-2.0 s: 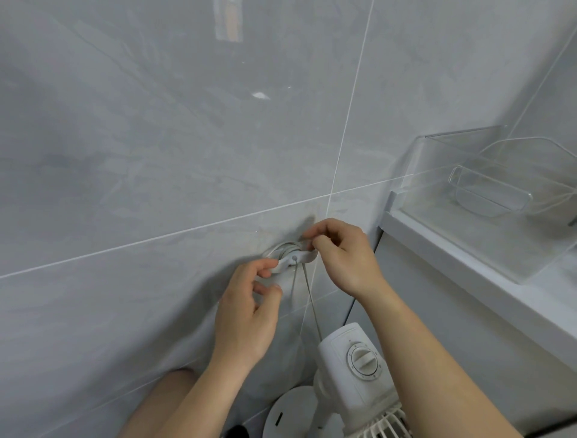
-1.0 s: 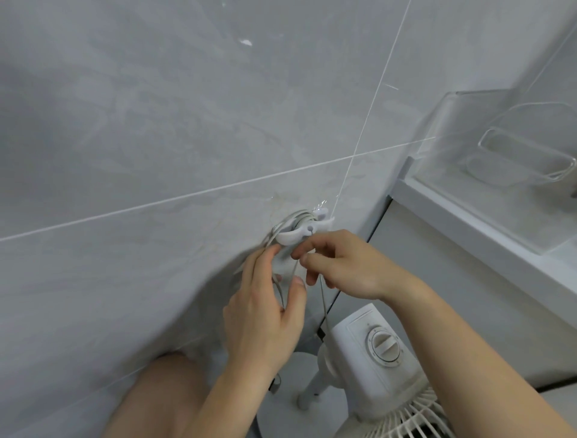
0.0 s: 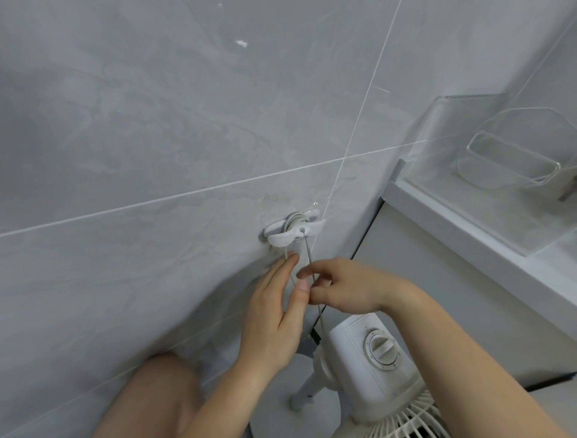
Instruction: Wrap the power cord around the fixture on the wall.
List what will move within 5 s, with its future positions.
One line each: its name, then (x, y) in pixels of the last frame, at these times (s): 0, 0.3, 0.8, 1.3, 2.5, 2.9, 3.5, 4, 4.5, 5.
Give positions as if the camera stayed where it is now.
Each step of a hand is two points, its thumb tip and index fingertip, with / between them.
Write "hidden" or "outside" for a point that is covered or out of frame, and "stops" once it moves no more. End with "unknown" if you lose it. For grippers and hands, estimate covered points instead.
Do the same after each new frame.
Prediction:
white power cord: (296, 219) (295, 219) (296, 218) (297, 217) (289, 219) (285, 219) (279, 221) (282, 228) (295, 219) (295, 219)
left hand: (302, 279)/(299, 252) (320, 285)/(308, 250) (301, 260)/(311, 255) (318, 276)/(322, 272) (288, 259)/(285, 253) (276, 268)/(270, 240) (270, 267)/(274, 241) (280, 279)/(279, 250) (301, 284)/(299, 252) (314, 286)/(308, 252)
right hand: (301, 293)/(295, 277) (314, 268)/(314, 284) (327, 228)/(331, 248) (332, 211)/(331, 227) (333, 233)/(304, 222) (330, 234)/(303, 226) (303, 255)/(282, 234) (298, 254)/(285, 237) (309, 286)/(302, 280) (315, 270)/(316, 281)

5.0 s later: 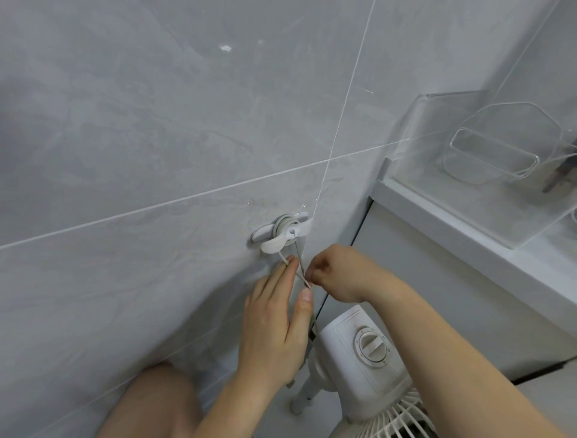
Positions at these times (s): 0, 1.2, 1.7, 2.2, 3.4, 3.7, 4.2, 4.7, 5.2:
white power cord: (284, 222) (283, 221) (285, 221) (281, 224) (266, 227) (282, 226) (285, 222) stops
left hand: (305, 289)/(298, 255) (308, 293)/(306, 270) (306, 292)/(304, 270) (303, 280)/(293, 252) (265, 286)/(259, 252) (285, 300)/(278, 256) (296, 304)/(291, 248) (306, 296)/(303, 266) (305, 291)/(298, 254)
right hand: (306, 273)/(307, 283) (322, 215)/(319, 231) (306, 213)/(315, 225) (307, 198)/(288, 214) (278, 253)/(266, 239) (297, 232)/(293, 238) (299, 281)/(291, 271) (303, 243)/(331, 268) (316, 219)/(310, 236)

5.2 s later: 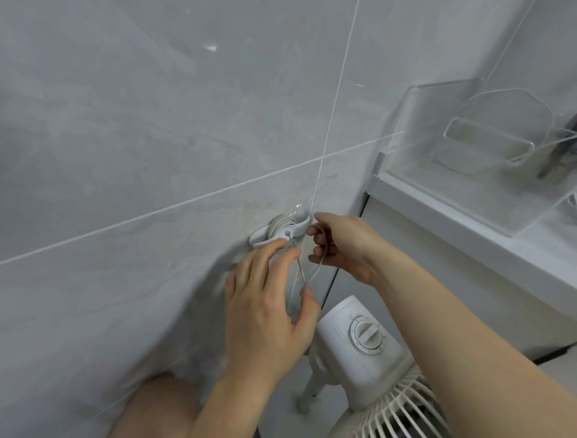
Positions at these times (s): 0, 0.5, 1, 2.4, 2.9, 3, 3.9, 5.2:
white power cord: (281, 222) (282, 223) (281, 224) (264, 229) (262, 239) (263, 239) (283, 224) (280, 224)
left hand: (305, 292)/(296, 254) (302, 291)/(298, 260) (300, 291)/(300, 267) (274, 286)/(264, 255) (273, 289)/(267, 257) (275, 290)/(270, 257) (322, 299)/(301, 250) (298, 284)/(299, 254)
right hand: (313, 217)/(307, 235) (306, 213)/(316, 228) (306, 214)/(308, 228) (291, 213)/(274, 220) (287, 222)/(274, 256) (289, 221)/(276, 255) (298, 275)/(313, 292) (316, 202)/(323, 218)

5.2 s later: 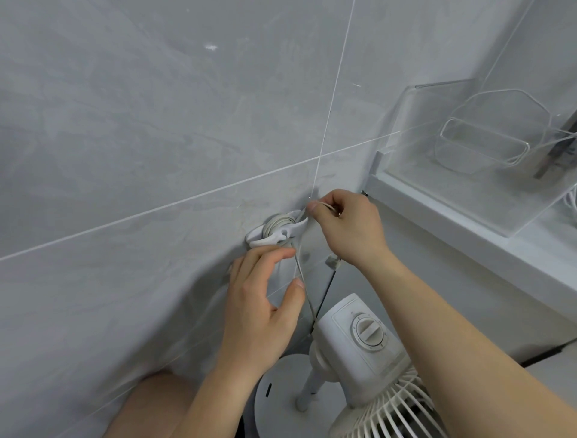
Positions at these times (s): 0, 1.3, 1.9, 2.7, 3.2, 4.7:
left hand: (295, 283)/(296, 253) (273, 265)/(277, 256) (266, 280)/(253, 254) (299, 281)/(287, 252) (300, 282)/(291, 246) (296, 273)/(292, 233)
right hand: (313, 202)/(320, 217) (284, 229)/(281, 225) (282, 233)/(296, 241) (290, 285)/(288, 277) (309, 255)/(321, 273) (292, 218)/(303, 217)

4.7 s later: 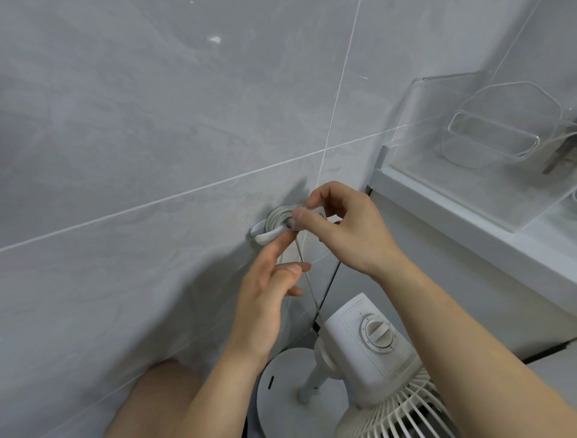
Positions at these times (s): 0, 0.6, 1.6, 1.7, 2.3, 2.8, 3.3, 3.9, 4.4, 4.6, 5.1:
left hand: (300, 266)/(296, 227) (291, 264)/(293, 224) (289, 262)/(291, 226) (289, 263)/(289, 227) (296, 251)/(298, 237) (289, 248)/(304, 252) (299, 252)/(310, 256) (301, 256)/(291, 250) (297, 254)/(294, 248) (298, 253)/(291, 242) (298, 246)/(299, 233)
right hand: (297, 211)/(308, 211) (305, 219)/(308, 202) (299, 245)/(299, 225) (299, 248)/(301, 229) (305, 235)/(297, 231) (294, 233)/(300, 233) (295, 222)/(297, 242) (291, 223)/(290, 240) (300, 226)/(301, 242) (298, 227)/(301, 242) (297, 237)/(301, 246)

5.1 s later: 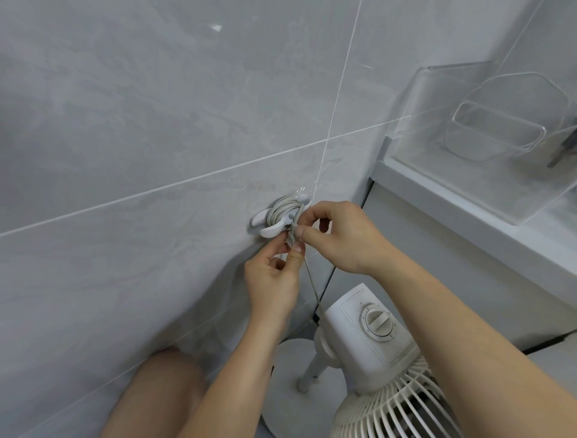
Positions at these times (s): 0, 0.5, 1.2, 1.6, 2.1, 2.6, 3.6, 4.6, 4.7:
left hand: (299, 237)/(300, 224) (298, 239)/(299, 226) (291, 238)/(289, 226) (292, 233)/(290, 231) (290, 237)/(299, 231) (283, 232)/(303, 237) (285, 236)/(287, 233) (294, 243)/(289, 238) (292, 242)/(289, 239)
right hand: (298, 228)/(302, 237) (293, 220)/(295, 228) (295, 214)/(300, 224) (293, 221)/(301, 225) (293, 216)/(302, 224) (297, 223)/(302, 227) (295, 224)/(303, 224) (296, 230)/(309, 234) (296, 227)/(308, 233)

